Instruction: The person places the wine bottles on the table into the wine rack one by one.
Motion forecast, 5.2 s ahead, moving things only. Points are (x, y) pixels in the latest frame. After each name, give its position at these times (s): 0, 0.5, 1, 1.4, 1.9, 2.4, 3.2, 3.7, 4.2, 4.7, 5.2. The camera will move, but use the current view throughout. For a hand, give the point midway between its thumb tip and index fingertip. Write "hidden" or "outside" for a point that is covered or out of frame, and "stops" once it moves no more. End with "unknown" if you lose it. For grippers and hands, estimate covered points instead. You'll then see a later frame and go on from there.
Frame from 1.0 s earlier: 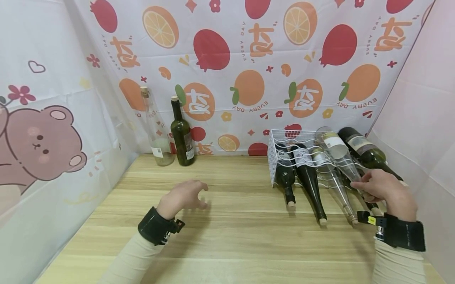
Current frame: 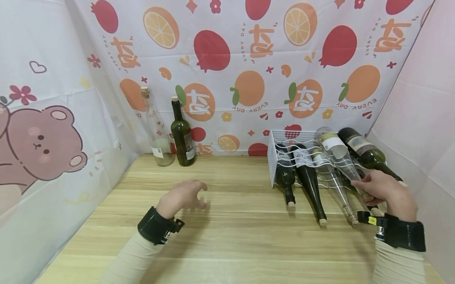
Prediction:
right hand: (347, 187) (347, 188) (347, 187) (348, 187) (349, 189) (348, 189) (347, 190) (347, 189) (352, 175) (311, 177) (270, 220)

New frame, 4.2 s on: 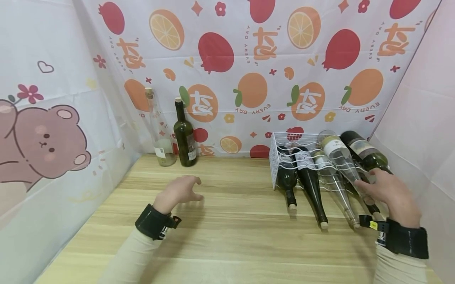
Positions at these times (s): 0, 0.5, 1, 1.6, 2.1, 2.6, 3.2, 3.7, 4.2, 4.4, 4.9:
dark green wine bottle: (185, 140) (185, 140) (185, 140) (185, 139) (186, 140) (188, 146) (191, 153) (196, 158) (199, 165) (201, 167) (215, 174)
left hand: (189, 193) (177, 173) (171, 156) (176, 152) (178, 153) (181, 160) (183, 170) (182, 175) (181, 184) (181, 186) (187, 186)
right hand: (354, 178) (312, 179) (271, 221) (270, 225) (272, 223) (276, 222) (278, 220) (277, 220) (276, 218) (277, 216) (279, 214)

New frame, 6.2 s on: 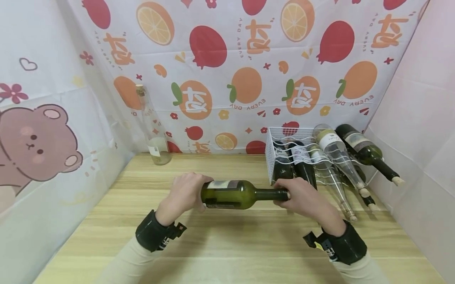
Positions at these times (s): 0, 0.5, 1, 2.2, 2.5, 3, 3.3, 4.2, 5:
dark green wine bottle: (237, 194) (239, 196) (241, 198) (242, 184) (246, 177) (264, 160) (279, 149) (308, 145) (314, 148)
left hand: (196, 197) (198, 198) (200, 200) (202, 179) (196, 173) (197, 189) stops
right hand: (264, 199) (266, 205) (269, 203) (266, 195) (270, 189) (285, 176) (298, 169) (314, 171) (314, 173)

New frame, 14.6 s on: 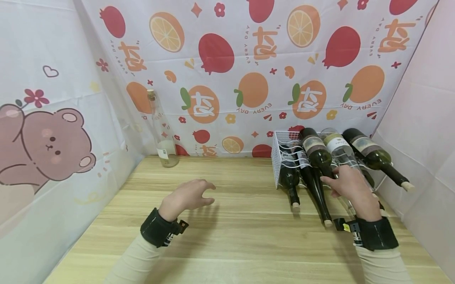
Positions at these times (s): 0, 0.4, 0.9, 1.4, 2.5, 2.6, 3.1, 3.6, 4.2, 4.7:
right hand: (317, 178) (317, 177) (317, 177) (318, 176) (289, 197) (287, 200) (281, 203) stops

